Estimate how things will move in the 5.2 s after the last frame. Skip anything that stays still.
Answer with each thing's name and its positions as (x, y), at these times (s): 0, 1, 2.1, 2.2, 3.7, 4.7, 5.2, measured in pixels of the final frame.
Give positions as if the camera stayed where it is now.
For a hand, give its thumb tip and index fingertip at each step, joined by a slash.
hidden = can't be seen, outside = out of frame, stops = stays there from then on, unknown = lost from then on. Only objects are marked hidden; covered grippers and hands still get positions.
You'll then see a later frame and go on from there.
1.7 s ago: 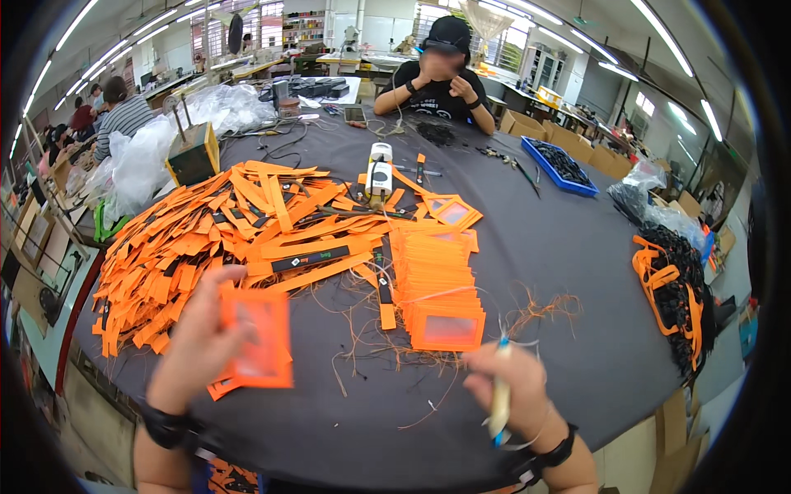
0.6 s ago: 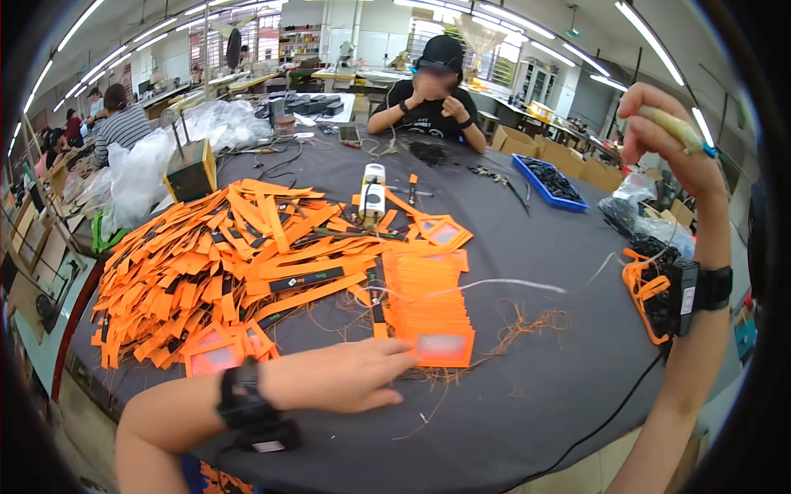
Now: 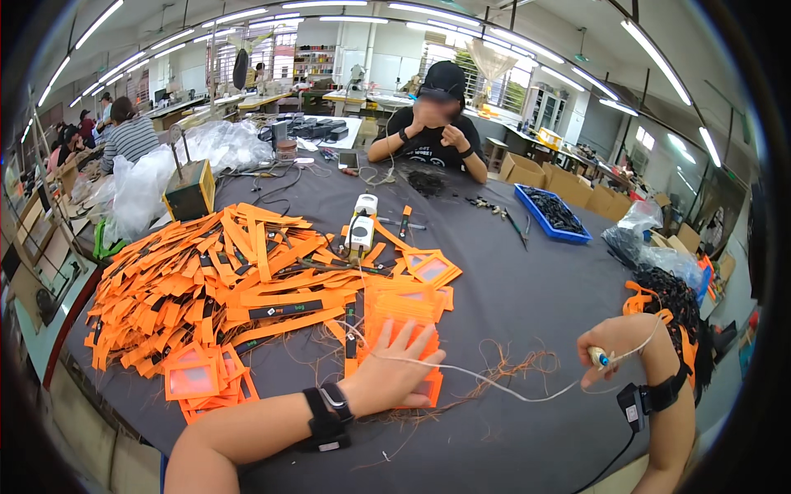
cream and blue corded heat pen: (599, 358) (601, 286) (475, 393) (479, 394) (454, 417) (438, 413) (437, 413)
stack of orange card holders: (402, 358) (321, 368) (326, 349) stops
orange card holder with clear window: (414, 387) (321, 375) (333, 377) (330, 377) (348, 436) stops
left hand: (425, 403)/(442, 352) (353, 394)/(361, 341) (319, 392)/(335, 357) (319, 390)/(334, 359) (332, 427)/(343, 425) unknown
right hand: (578, 389)/(594, 367) (580, 282)/(580, 279) (438, 378)/(439, 366) (448, 374)/(448, 363) (449, 406)/(412, 396) (414, 407)/(410, 406) unknown

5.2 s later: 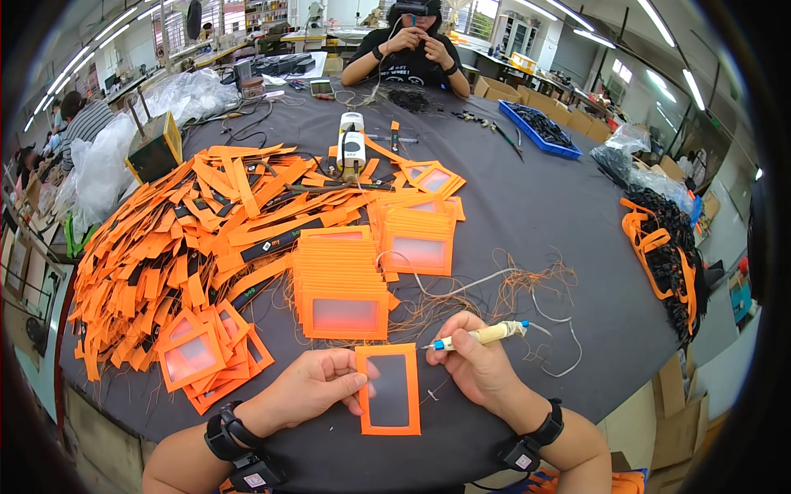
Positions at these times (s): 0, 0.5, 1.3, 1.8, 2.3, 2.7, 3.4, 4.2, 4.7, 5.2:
cream and blue corded heat pen: (482, 335) (481, 335) (487, 347) (484, 351) (484, 353) (489, 348) (452, 378) stops
orange card holder with clear window: (388, 389) (389, 389) (375, 358) (376, 359) (376, 358) (376, 357) (393, 385) stops
left hand: (364, 376)/(375, 377) (365, 376)/(376, 377) (347, 354)/(358, 351) (349, 352)/(358, 351) (349, 352)/(358, 351) (351, 351)/(360, 352) (369, 374)/(384, 369) stops

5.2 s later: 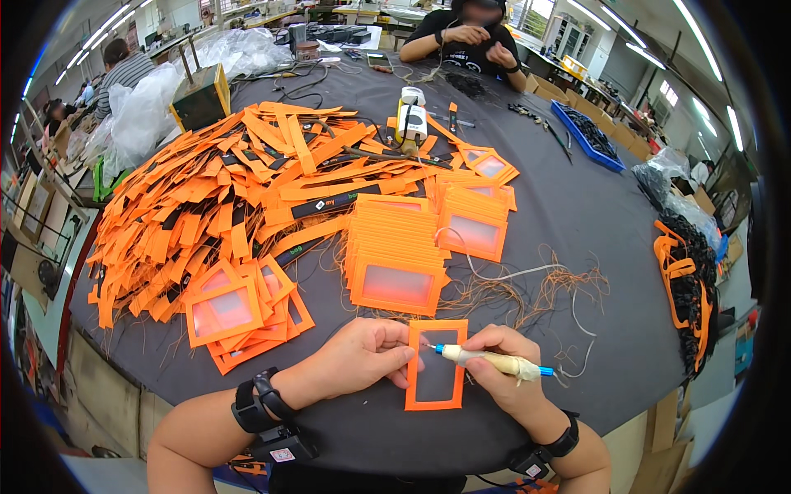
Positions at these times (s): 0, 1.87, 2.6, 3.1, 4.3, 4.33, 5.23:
cream and blue corded heat pen: (492, 361) (492, 354) (492, 354) (492, 354) (533, 332) (532, 336) (531, 357)
orange card holder with clear window: (436, 364) (436, 365) (436, 365) (436, 365) (371, 366) (370, 366) (359, 362)
right hand: (464, 363)/(467, 348) (467, 356)/(470, 338) (467, 356)/(470, 338) (467, 357)/(470, 338) (525, 323)/(511, 306) (517, 328)/(506, 312) (482, 359)/(479, 365)

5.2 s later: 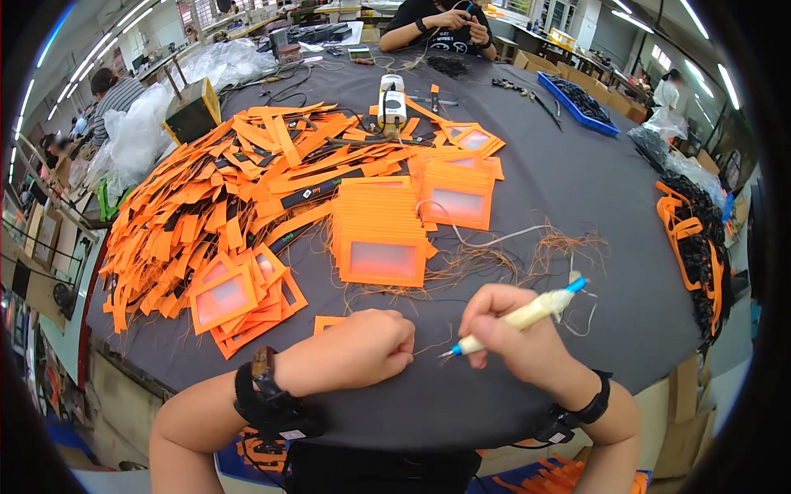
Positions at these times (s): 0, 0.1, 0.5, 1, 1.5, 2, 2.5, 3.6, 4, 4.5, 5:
cream and blue corded heat pen: (519, 319) (499, 337) (479, 353) (473, 359) (472, 360) (495, 327) (561, 345) hidden hidden (684, 408) (501, 318)
orange card holder with clear window: (352, 337) (358, 343) (358, 346) (358, 346) (359, 346) (354, 346) (356, 345) (220, 294) stops
orange card holder with clear window: (383, 261) (383, 261) (383, 261) (383, 261) (383, 261) (383, 261) (383, 261) (383, 261) (387, 261) (345, 278) (369, 371)
left hand: (408, 358)/(399, 352) (405, 355)/(395, 351) (400, 353)/(392, 353) (402, 351)/(394, 352) (403, 352)/(395, 352) (372, 288)/(372, 292) (335, 363)/(323, 322) (316, 299)/(327, 268) (362, 277)/(365, 236) (343, 296)/(345, 284) (364, 409)/(360, 354)
right hand: (467, 324)/(466, 331) (439, 348)/(443, 348) (425, 359)/(429, 353) (421, 368)/(426, 358) (420, 369)/(427, 358) (459, 325)/(456, 333) (537, 371)/(540, 387) unknown

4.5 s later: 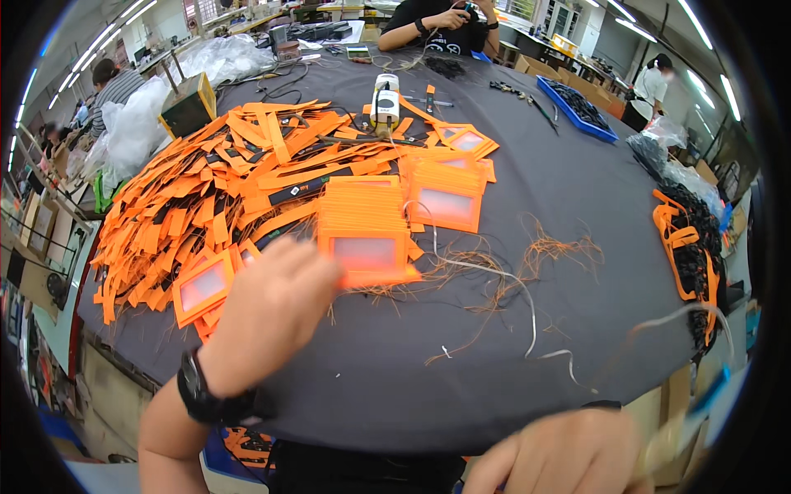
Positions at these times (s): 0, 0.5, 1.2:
cream and blue corded heat pen: (677, 432) (491, 325) (487, 321)
orange card holder with clear window: (331, 274) (352, 371) (365, 365)
left hand: (329, 293)/(331, 280) (346, 409)/(344, 353) (374, 382)/(354, 335)
right hand: (675, 469)/(591, 492) (455, 320)/(447, 326) (463, 308)/(460, 314)

